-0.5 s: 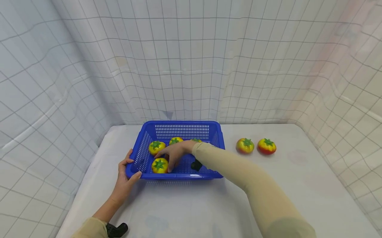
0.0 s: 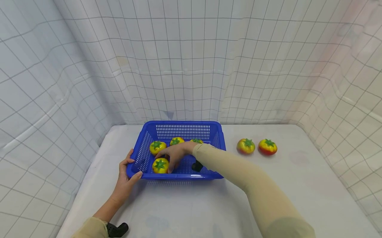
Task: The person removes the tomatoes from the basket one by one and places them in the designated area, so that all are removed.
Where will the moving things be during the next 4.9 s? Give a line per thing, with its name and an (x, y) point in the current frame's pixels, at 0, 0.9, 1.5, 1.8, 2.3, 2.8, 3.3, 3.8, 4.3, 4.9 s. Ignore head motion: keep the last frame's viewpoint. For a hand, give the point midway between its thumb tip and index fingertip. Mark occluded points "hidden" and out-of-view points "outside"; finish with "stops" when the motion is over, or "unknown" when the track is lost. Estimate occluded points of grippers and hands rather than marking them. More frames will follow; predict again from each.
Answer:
yellow-red tomato: (161, 166) (161, 166) (162, 161) (166, 156) (176, 147) (189, 137) (203, 132) (221, 126) (238, 125) (257, 127)
right hand: (156, 166) (154, 167) (156, 161) (159, 156) (169, 147) (183, 137) (197, 131) (215, 126) (231, 124) (251, 125)

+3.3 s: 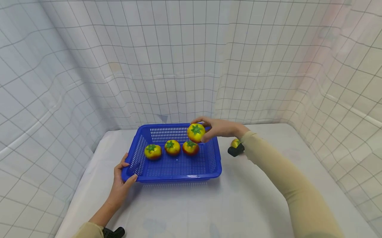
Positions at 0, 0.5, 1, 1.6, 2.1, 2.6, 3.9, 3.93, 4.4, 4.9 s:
yellow-red tomato: (196, 133) (214, 127) (230, 125) (249, 126) (261, 129) (272, 132) (279, 140) (279, 140) (279, 143) (279, 144)
right hand: (191, 132) (208, 126) (223, 124) (243, 125) (255, 127) (266, 130) (273, 139) (273, 139) (273, 141) (274, 143)

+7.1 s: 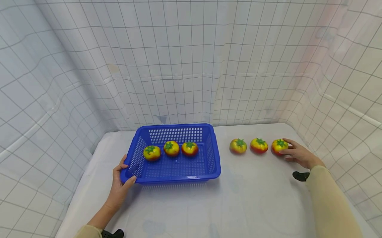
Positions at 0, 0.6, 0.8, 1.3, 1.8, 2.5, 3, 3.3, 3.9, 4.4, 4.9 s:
right hand: (274, 145) (280, 145) (285, 143) (288, 136) (273, 130) (249, 132) (233, 132) (224, 131) (206, 131) (193, 134) (183, 134)

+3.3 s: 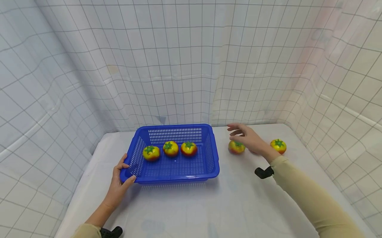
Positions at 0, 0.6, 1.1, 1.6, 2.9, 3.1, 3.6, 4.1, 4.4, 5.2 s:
right hand: (222, 131) (205, 131) (192, 134) (182, 134) (182, 145) (182, 146) stops

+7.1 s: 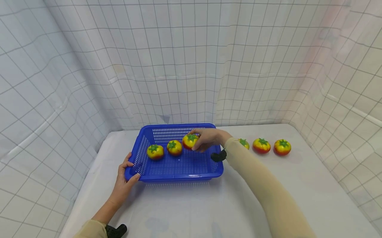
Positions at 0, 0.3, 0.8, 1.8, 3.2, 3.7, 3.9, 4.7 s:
yellow-red tomato: (191, 141) (194, 139) (202, 136) (224, 137) (235, 154) (238, 161) (239, 163) (243, 165)
right hand: (184, 143) (187, 140) (195, 137) (217, 138) (228, 154) (231, 162) (232, 164) (236, 165)

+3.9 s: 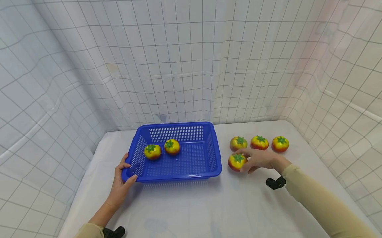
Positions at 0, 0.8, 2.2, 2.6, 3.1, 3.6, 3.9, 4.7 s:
right hand: (231, 163) (234, 164) (236, 163) (236, 163) (236, 164) (236, 164) (238, 165) (251, 158)

